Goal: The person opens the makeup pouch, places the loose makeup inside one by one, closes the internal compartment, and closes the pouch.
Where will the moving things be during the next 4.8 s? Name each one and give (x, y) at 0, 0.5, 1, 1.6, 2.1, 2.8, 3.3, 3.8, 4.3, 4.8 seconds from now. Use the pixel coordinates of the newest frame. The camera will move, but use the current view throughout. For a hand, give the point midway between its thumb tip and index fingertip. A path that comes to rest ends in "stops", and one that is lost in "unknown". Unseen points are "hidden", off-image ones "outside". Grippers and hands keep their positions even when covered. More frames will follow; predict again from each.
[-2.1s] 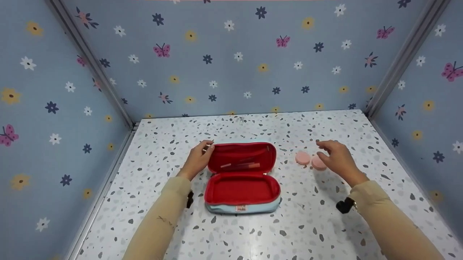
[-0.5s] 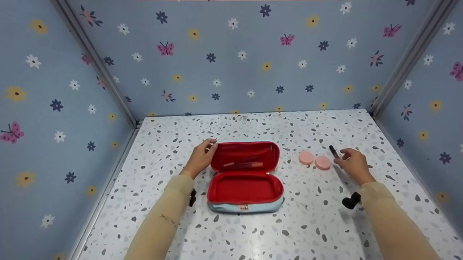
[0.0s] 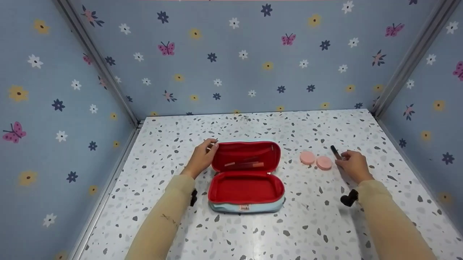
dark makeup pencil with black cap: (338, 155) (335, 152) (329, 146) (320, 143) (314, 142) (297, 142) (286, 145) (275, 147) (266, 148) (257, 149)
right hand: (332, 155) (330, 153) (325, 146) (318, 144) (311, 142) (294, 142) (282, 144) (271, 146) (263, 147) (255, 146)

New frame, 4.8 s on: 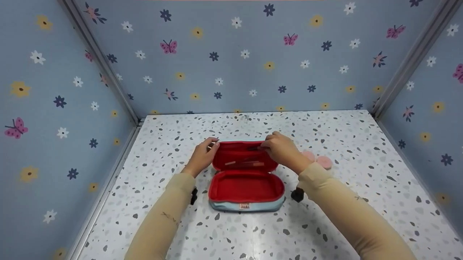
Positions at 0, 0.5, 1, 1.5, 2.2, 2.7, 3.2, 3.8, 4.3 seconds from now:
dark makeup pencil with black cap: (258, 148) (251, 150) (245, 153) (246, 157) (247, 161) stops
right hand: (256, 145) (248, 147) (244, 149) (244, 152) (252, 147) (266, 143) (279, 145) (291, 147) (297, 151)

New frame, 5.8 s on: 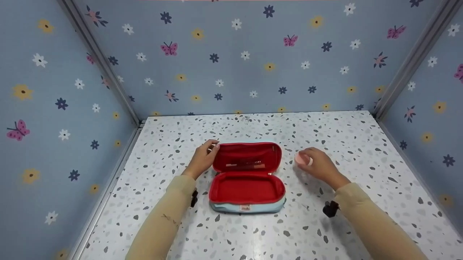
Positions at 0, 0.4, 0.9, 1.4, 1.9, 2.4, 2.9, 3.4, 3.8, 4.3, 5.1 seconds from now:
round pink makeup compact: (302, 159) (295, 159) (281, 163) (264, 171) (249, 177) (238, 183) (235, 189) stops
right hand: (293, 156) (286, 157) (273, 162) (256, 170) (241, 176) (230, 183) (228, 189) (229, 190) (231, 184) (247, 175) (269, 167)

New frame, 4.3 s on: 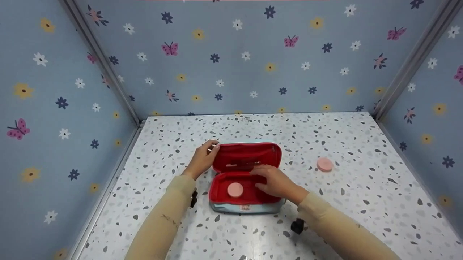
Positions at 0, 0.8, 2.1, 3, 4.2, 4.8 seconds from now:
round pink makeup compact: (325, 165) (325, 165) (325, 165) (325, 165) (322, 162) (316, 161)
right hand: (247, 176) (269, 167) (298, 156) (312, 154) (314, 156) (307, 156)

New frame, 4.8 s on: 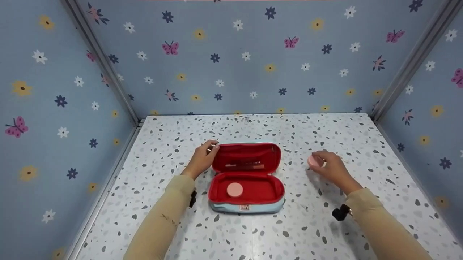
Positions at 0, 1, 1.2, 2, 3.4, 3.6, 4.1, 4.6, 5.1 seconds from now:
round pink makeup compact: (315, 161) (292, 164) (287, 166) (272, 174) (256, 189) stops
right hand: (306, 156) (282, 160) (278, 162) (262, 172) (246, 188) (246, 187) (254, 170) (263, 158) (267, 150)

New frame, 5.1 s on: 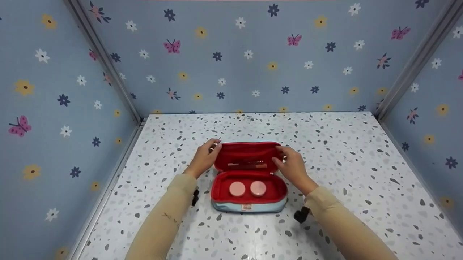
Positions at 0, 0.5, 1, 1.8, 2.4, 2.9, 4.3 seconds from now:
right hand: (269, 149) (268, 145) (268, 143) (270, 143) (264, 144) (265, 145) (251, 149)

